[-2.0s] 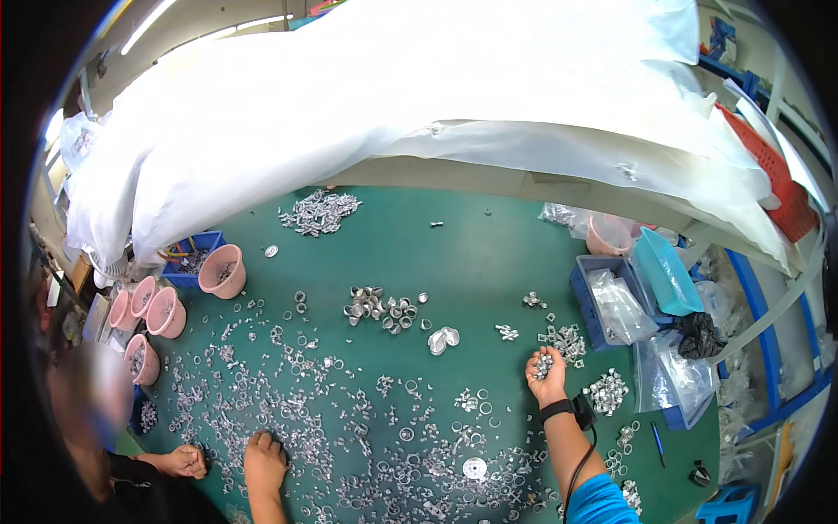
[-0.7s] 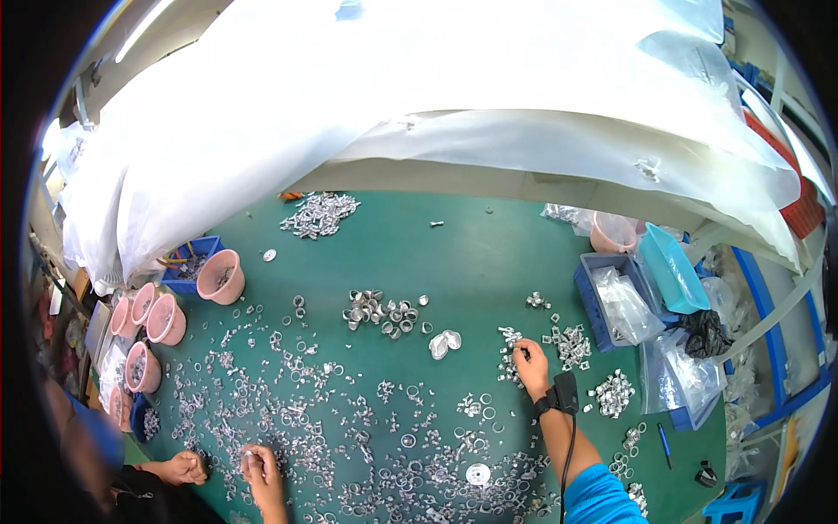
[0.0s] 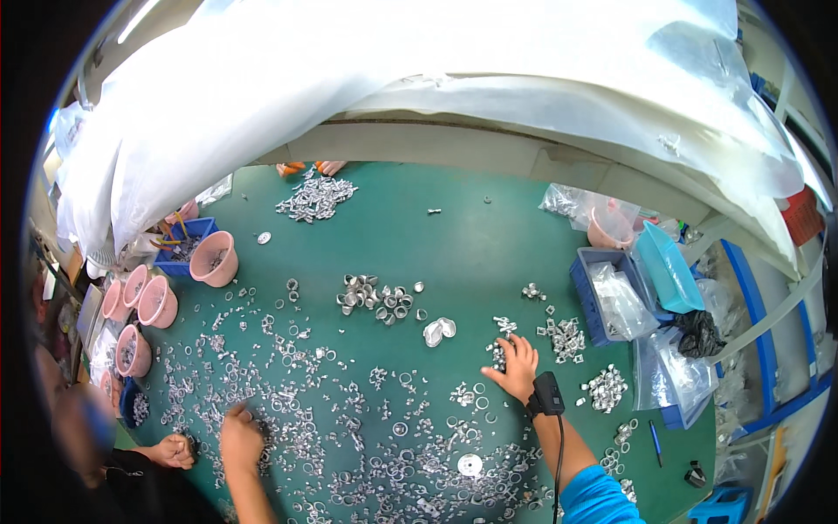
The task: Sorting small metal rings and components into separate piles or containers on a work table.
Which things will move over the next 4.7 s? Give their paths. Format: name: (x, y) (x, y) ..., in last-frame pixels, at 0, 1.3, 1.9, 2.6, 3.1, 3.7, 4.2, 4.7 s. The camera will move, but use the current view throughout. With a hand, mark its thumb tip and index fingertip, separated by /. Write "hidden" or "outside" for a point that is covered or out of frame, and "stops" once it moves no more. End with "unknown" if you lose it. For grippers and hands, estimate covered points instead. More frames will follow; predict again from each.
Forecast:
left hand: (250, 424)/(253, 422) (455, 474)/(454, 450) (459, 492)/(462, 481) (411, 507)/(422, 515) (398, 518)/outside (376, 519)/outside (372, 523)/outside outside
right hand: (485, 370)/(502, 341) (489, 461)/(487, 450) (482, 408)/(487, 405) (417, 472)/(419, 461) (437, 451)/(440, 446) (414, 482)/(418, 478) (360, 477)/(356, 471) (444, 521)/(441, 510)

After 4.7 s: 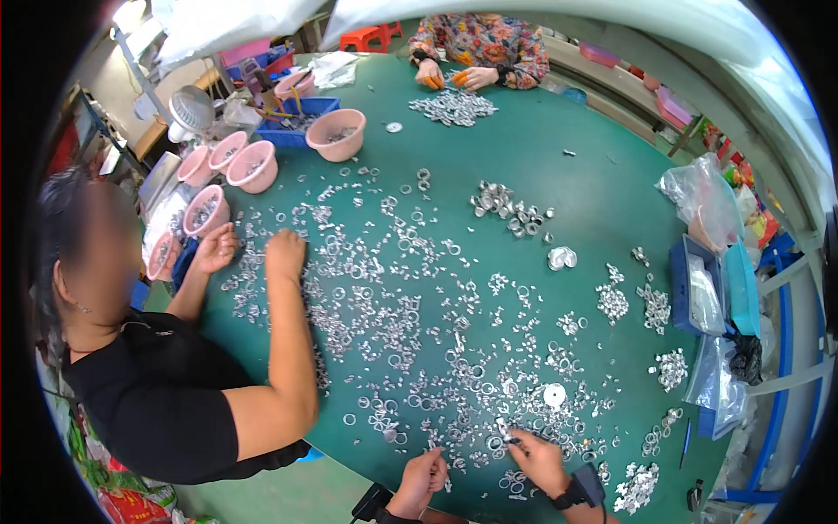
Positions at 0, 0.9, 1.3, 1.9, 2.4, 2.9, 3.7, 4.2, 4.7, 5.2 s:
bunch of silver metal rings: hidden hidden hidden (470, 440) (478, 479) (464, 469) (553, 485) (528, 496) hidden hidden
left hand: (434, 449)/(436, 472) (424, 475)/(432, 492) (463, 481)/(463, 480) (478, 441)/(476, 428) (477, 462)/(492, 461) (465, 454)/(486, 452) (490, 451)/(480, 473) (527, 478)/(535, 488) (497, 472)/(484, 489) (500, 474)/(500, 482)
right hand: (508, 448)/(510, 435) (425, 413)/(421, 405) (592, 455)/(590, 452) (568, 513)/(563, 512) (512, 488)/(521, 475) (536, 473)/(535, 474) (577, 472)/(563, 464) (566, 498)/(543, 492) (577, 441)/(584, 436) (584, 485)/(588, 483)

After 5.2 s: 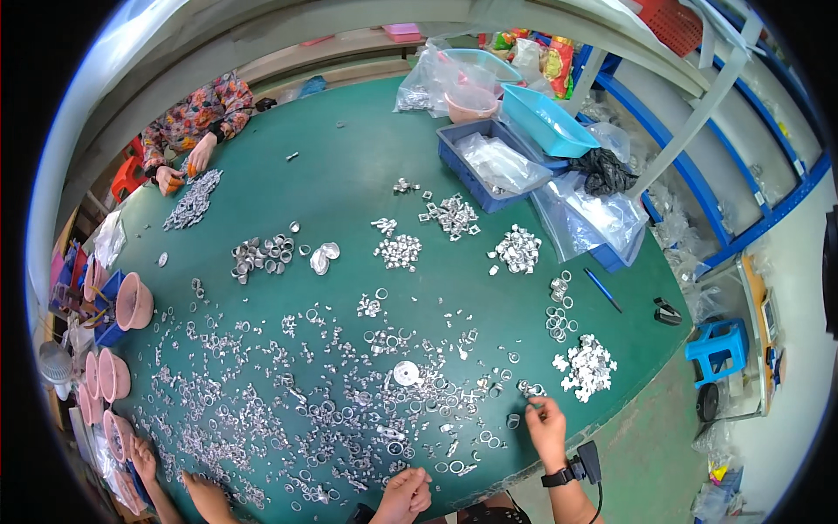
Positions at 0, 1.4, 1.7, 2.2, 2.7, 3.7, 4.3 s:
bunch of silver metal rings: hidden (427, 473) (425, 470) (466, 458) (507, 443) (599, 359) (590, 318)
left hand: (420, 471)/(428, 477) (428, 457)/(435, 465) (425, 451)/(430, 469) (441, 473)/(452, 465) (494, 434)/(509, 429) (526, 298)/(518, 283) (532, 323)/(535, 321)
right hand: (528, 409)/(531, 403) (509, 431)/(515, 422) (546, 402)/(541, 406) (557, 399)/(555, 387) (559, 282)/(555, 272) (596, 343)/(601, 351) (597, 310)/(583, 304)

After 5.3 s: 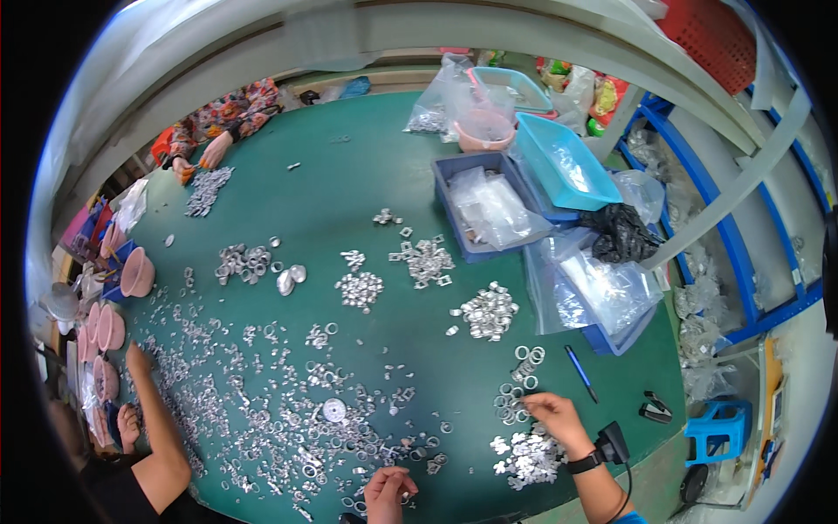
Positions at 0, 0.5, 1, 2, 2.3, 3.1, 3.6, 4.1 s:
left hand: (398, 474)/(407, 472) (351, 426)/(348, 406) (334, 474)/(336, 469) (357, 489)/(361, 481) (342, 466)/(352, 464) (254, 494)/(260, 510) (268, 509)/(276, 518) (273, 506)/(277, 505)
right hand: (529, 408)/(526, 402) (479, 437)/(474, 433) (375, 403)/(371, 390) (422, 409)/(431, 408) (367, 442)/(366, 445) (264, 392)/(262, 375) (283, 402)/(278, 392) (282, 470)/(278, 468)

